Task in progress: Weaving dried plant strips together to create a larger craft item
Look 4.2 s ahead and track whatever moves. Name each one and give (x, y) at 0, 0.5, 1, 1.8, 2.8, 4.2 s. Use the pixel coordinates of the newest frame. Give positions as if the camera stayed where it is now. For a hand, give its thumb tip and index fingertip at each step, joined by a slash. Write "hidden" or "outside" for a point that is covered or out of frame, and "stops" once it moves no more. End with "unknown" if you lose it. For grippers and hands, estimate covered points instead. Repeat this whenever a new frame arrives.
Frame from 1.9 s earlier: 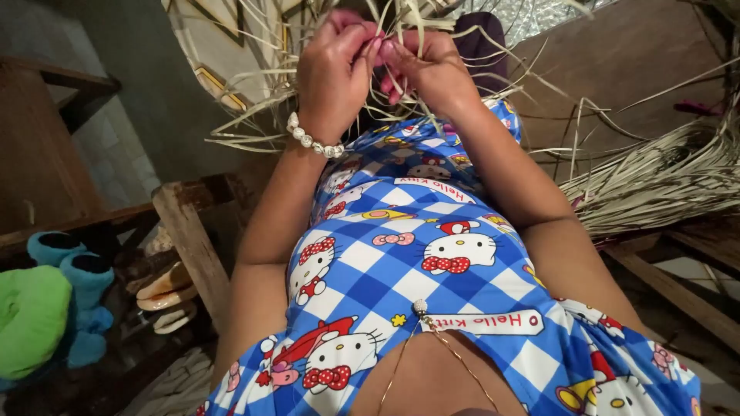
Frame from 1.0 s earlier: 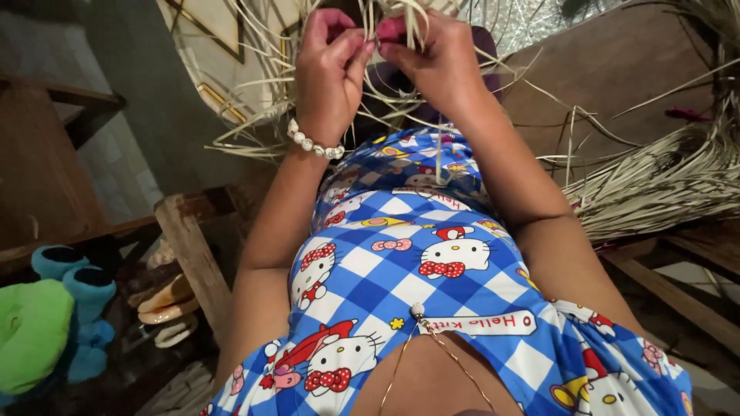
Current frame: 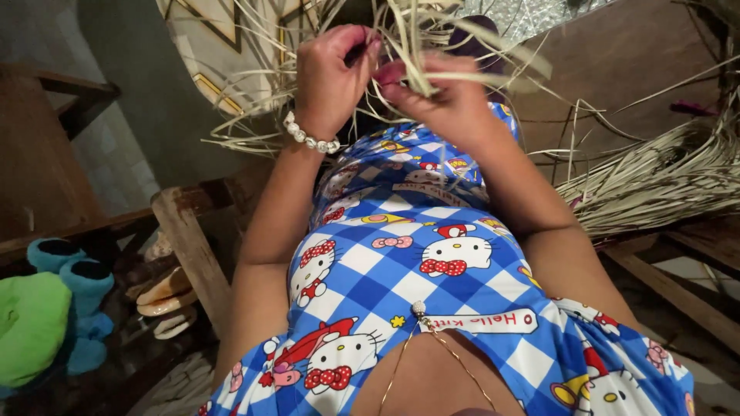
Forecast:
partly woven straw craft with loose strips: (387, 35) (391, 39) (388, 32) (386, 31) (392, 29) (372, 26)
left hand: (376, 40)/(376, 41) (374, 40)/(377, 33) (394, 53)/(373, 54) (386, 45)/(374, 65) (374, 36)/(382, 33) (357, 29)/(353, 22)
right hand: (384, 90)/(381, 74) (383, 69)/(380, 86) (403, 30)/(400, 31) (390, 37)/(403, 14) (397, 85)/(394, 81) (355, 49)/(356, 42)

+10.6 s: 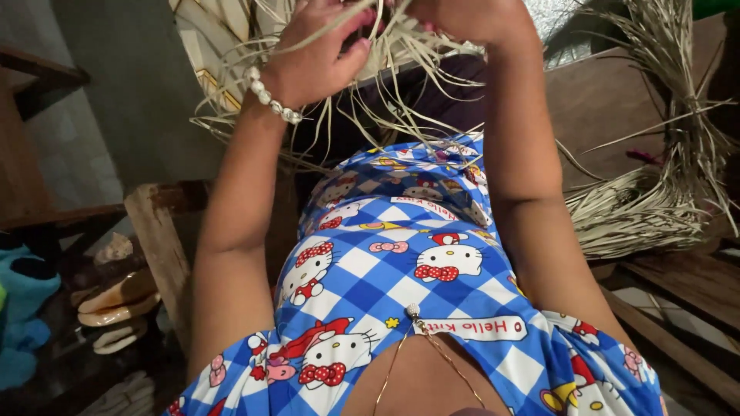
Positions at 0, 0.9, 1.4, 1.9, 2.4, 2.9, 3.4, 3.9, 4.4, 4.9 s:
partly woven straw craft with loose strips: (382, 35) (357, 45) (344, 42) (343, 46) (355, 40) (358, 39) (373, 37) (383, 36) (392, 31) (393, 29)
left hand: (366, 42)/(368, 24) (327, 34)/(330, 29) (296, 33)/(299, 29) (291, 37)/(288, 39) (343, 34)/(335, 28) (355, 48)/(350, 49) (359, 12)/(348, 18) (386, 26)/(369, 25) (388, 25)/(373, 30) (393, 37)/(376, 26)
right hand: (415, 4)/(436, 18) (365, 39)/(358, 33) (361, 25)/(355, 21) (367, 23)/(354, 25) (349, 28)/(361, 27) unknown

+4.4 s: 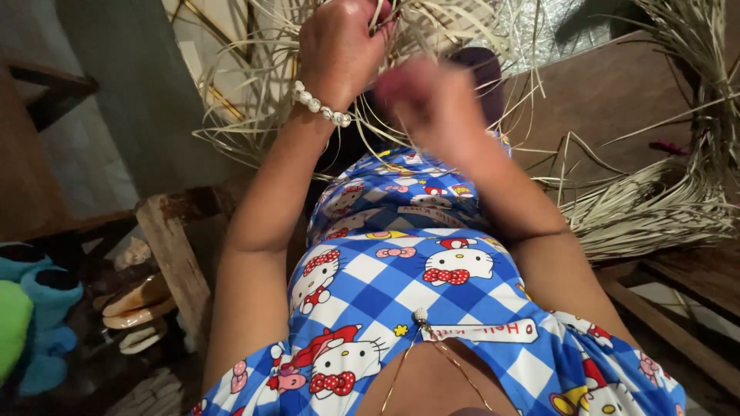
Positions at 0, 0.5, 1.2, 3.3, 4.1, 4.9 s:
partly woven straw craft with loose strips: (393, 29) (393, 27) (386, 29) (356, 22) (369, 23) (366, 16)
left hand: (389, 22)/(374, 29) (395, 35)/(376, 25) (430, 57)/(392, 62) (324, 21)/(331, 12) (325, 13)/(329, 25) (339, 28)/(331, 35)
right hand: (406, 101)/(380, 91) (427, 16)/outside (404, 9)/(391, 7) (368, 23)/(372, 20) (370, 36)/(367, 28) (366, 23)/(361, 15)

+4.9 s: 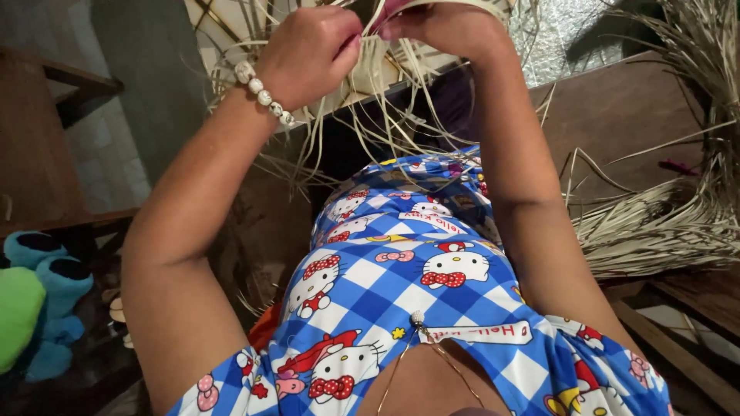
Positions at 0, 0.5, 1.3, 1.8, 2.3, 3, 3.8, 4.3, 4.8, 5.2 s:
partly woven straw craft with loose strips: (382, 29) (385, 35) (402, 40) (399, 43) (399, 43) (401, 43) (392, 33) (405, 8) (416, 2) (402, 30)
left hand: (356, 38)/(348, 45) (358, 43)/(354, 49) (365, 41)/(369, 44) (375, 47)/(378, 50) (380, 51)/(379, 54) (382, 50)/(385, 57) (380, 41)/(380, 44) (386, 37)/(389, 42) (385, 31)/(390, 36) (386, 41)/(389, 49)
right hand: (382, 35)/(378, 27) (370, 36)/(369, 28) (421, 59)/(406, 45) (412, 43)/(403, 43) (399, 48)/(401, 54) (412, 54)/(404, 43) (396, 38)/(390, 22) (422, 8)/(421, 13) unknown

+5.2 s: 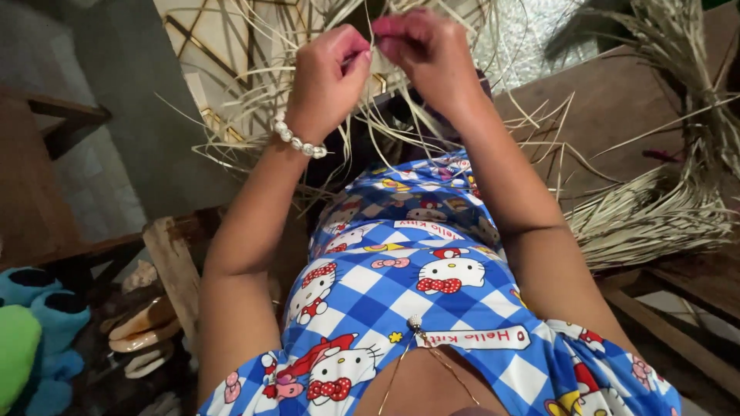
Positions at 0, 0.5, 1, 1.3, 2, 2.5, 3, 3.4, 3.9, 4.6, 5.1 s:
left hand: (365, 52)/(368, 60) (366, 61)/(369, 73) (363, 54)/(367, 60) (365, 51)/(371, 59) (370, 49)/(372, 56) (344, 50)/(358, 50) (367, 53)/(370, 51) (371, 39)/(378, 33) (370, 45)/(373, 38) (374, 35)/(371, 28) (374, 49)/(372, 45)
right hand: (385, 47)/(374, 31) (373, 46)/(370, 44) (387, 54)/(383, 59) (375, 84)/(370, 79) (384, 67)/(378, 71) (373, 67)/(379, 78) (376, 73)/(377, 81) (397, 59)/(396, 60) (415, 9)/(420, 7) (378, 24)/(382, 19) (417, 22)/(399, 23)

